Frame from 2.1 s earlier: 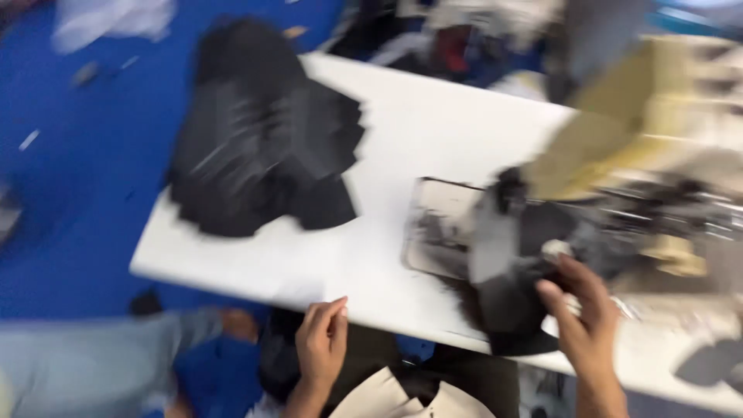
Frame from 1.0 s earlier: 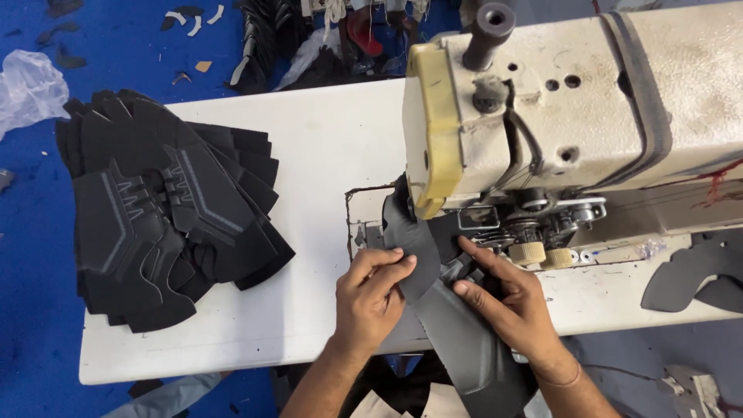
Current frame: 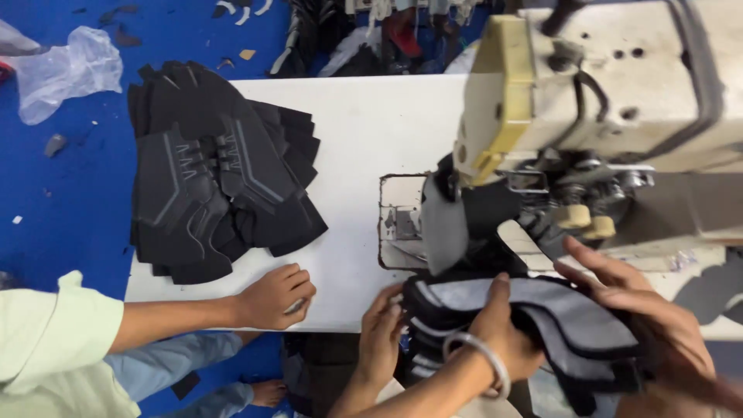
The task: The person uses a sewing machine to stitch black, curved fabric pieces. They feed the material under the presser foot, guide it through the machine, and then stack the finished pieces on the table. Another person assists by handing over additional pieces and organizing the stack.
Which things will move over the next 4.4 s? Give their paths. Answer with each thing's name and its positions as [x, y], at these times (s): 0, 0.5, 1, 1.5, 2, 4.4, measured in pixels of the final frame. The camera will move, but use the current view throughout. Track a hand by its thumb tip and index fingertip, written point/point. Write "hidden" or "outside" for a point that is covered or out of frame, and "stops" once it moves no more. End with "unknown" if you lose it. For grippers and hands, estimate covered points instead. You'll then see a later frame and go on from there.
stack of black curved fabric pieces: [517, 319] [564, 341] [513, 361] [324, 289] [314, 251] [350, 248]
left hand: [479, 299]/[536, 297] [484, 295]/[500, 298] [409, 294]/[476, 299] [354, 332]/[337, 253] [306, 291]/[310, 267] [310, 264]/[377, 278]
right hand: [668, 275]/[598, 239] [605, 350]/[579, 311] [548, 412]/[551, 333] [360, 344]/[378, 262] [349, 281]/[320, 259] unknown

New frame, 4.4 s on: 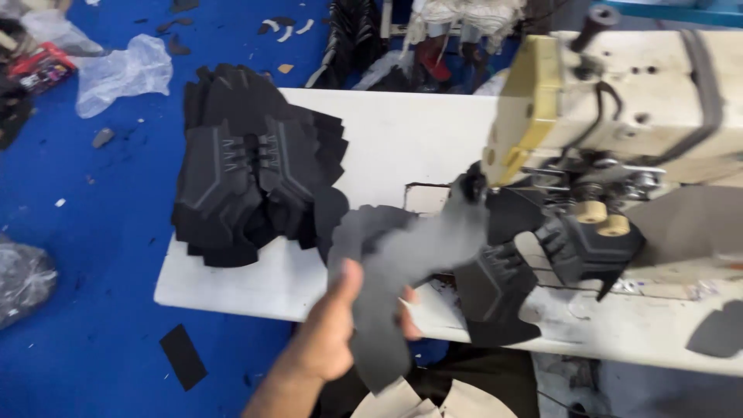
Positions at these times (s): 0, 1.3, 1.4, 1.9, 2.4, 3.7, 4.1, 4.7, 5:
dark grey curved fabric piece: [392, 267] [450, 317] [450, 310] [475, 268] [480, 267] [480, 261] [472, 290] [321, 357] [212, 346]
dark grey curved fabric piece: [351, 230] [351, 230] [351, 230] [351, 230] [351, 230] [351, 230] [351, 230] [351, 230] [324, 229]
left hand: [341, 262]/[400, 281] [421, 328]/[447, 320] [425, 324]/[446, 315] [443, 311]/[466, 283] [460, 315]/[471, 272] [449, 322]/[476, 266] [442, 326]/[465, 298] [303, 383]/[337, 374] [205, 362]/[245, 324]

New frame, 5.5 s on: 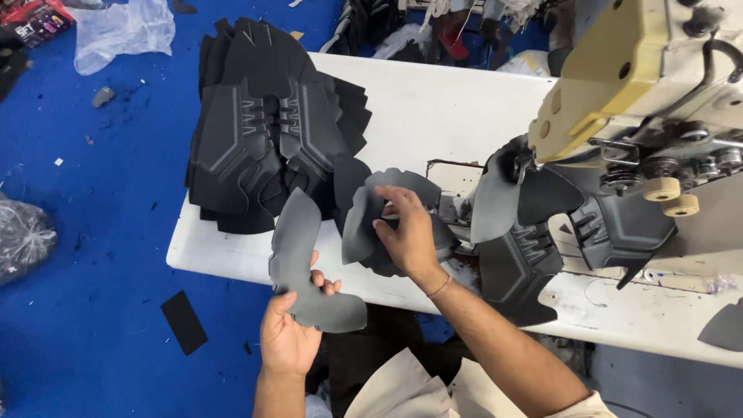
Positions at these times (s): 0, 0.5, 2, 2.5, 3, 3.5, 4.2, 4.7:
dark grey curved fabric piece: [293, 284] [328, 261] [418, 254] [496, 281] [493, 314] [509, 328] [530, 239] [532, 238]
dark grey curved fabric piece: [371, 200] [387, 229] hidden hidden hidden hidden hidden hidden
dark grey curved fabric piece: [726, 325] [726, 325] outside [581, 274] hidden hidden hidden hidden
left hand: [289, 294]/[313, 256] [321, 272]/[336, 240] [403, 291]/[433, 293] [475, 282]/[507, 272] [479, 326]/[503, 308] [478, 362]/[523, 328] [528, 341]/[551, 294] [528, 335]/[550, 303]
right hand: [377, 225]/[378, 190] [407, 296]/[379, 271] outside [549, 357]/[563, 334] [607, 317]/[615, 277] [609, 321]/[586, 265] [629, 216]/[640, 190] [643, 219]/[654, 197]

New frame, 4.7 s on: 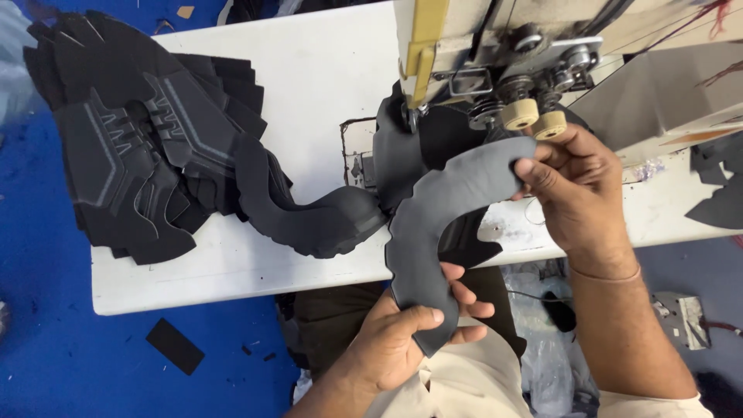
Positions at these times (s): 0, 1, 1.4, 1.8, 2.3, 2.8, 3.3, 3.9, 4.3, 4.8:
stack of black curved fabric pieces: [298, 224] [298, 224] [298, 224] [298, 224] [298, 224] [298, 224] [298, 224] [298, 224] [298, 224] [299, 240]
dark grey curved fabric piece: [424, 211] [350, 286] [395, 296] [403, 298] [401, 305] [413, 311] [404, 310] [316, 346] [268, 332] [234, 307]
left hand: [436, 315]/[456, 272] [320, 267]/[311, 239] [342, 274]/[340, 251] [357, 279]/[355, 262] [354, 284]/[351, 268] [355, 280]/[350, 267] [351, 285]/[345, 274] [310, 330]/[307, 312] [259, 328]/[267, 306] [225, 294]/[235, 272]
right hand: [525, 162]/[531, 136] [453, 280]/[440, 249] [494, 257]/[482, 244] [499, 259]/[491, 238] [494, 267]/[492, 241] [497, 267]/[496, 240] [495, 272]/[496, 241] [362, 373]/[327, 323] [282, 331]/[261, 275] [323, 266]/[307, 238]

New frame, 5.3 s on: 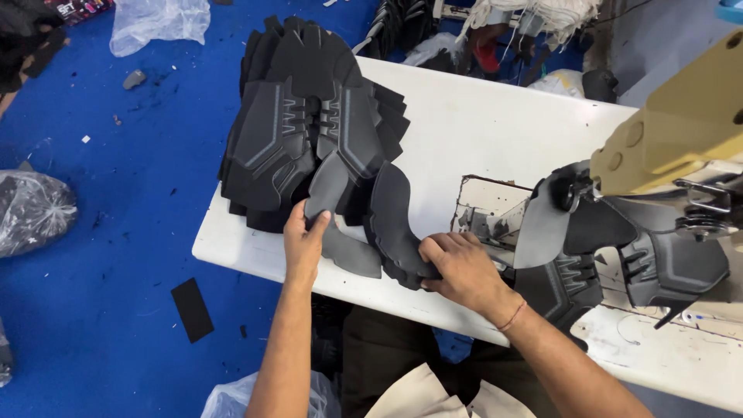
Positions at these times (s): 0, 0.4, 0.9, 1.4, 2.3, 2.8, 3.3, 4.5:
stack of black curved fabric pieces: [401, 244] [401, 245] [396, 246] [400, 245] [398, 245] [400, 255] [378, 260] [393, 235]
dark grey curved fabric piece: [325, 226] [323, 227] [327, 228] [330, 231] [345, 252] [396, 265] hidden hidden
left hand: [330, 212]/[325, 201] [344, 235]/[310, 210] [346, 239]/[308, 214] [348, 238]/[319, 216] [348, 239]/[310, 220] [381, 238]/[369, 215] [392, 292]/[361, 285] [375, 265]/[348, 202]
right hand: [426, 286]/[430, 258] [425, 286]/[433, 260] [426, 298]/[400, 232] [430, 292]/[409, 233] [415, 284]/[412, 232] [419, 242]/[422, 244] [381, 285]/[388, 271] [413, 270]/[440, 199]

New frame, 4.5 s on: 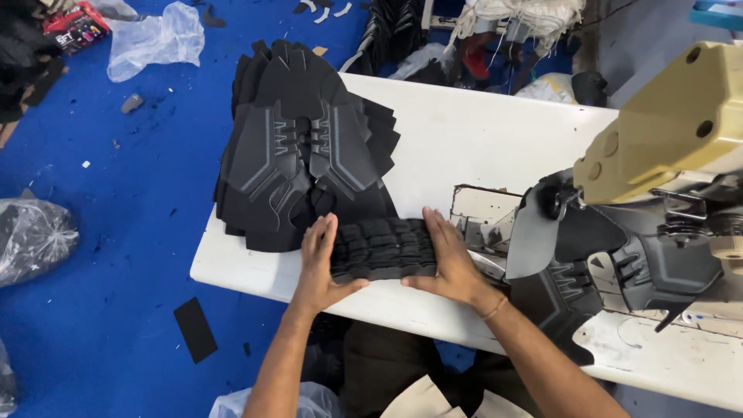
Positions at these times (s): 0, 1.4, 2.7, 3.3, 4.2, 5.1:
stack of black curved fabric pieces: [383, 248] [383, 269] [379, 252] [369, 245] [366, 264] [370, 269]
left hand: [367, 280]/[335, 220] [370, 307]/[339, 245] [350, 245]/[364, 265] [337, 259]/[350, 244] [345, 294]/[302, 230] [355, 301]/[315, 244]
right hand: [404, 282]/[426, 211] [408, 298]/[423, 228] [431, 221]/[413, 224] [440, 225]/[411, 224] [402, 294]/[412, 235] [399, 305]/[423, 232]

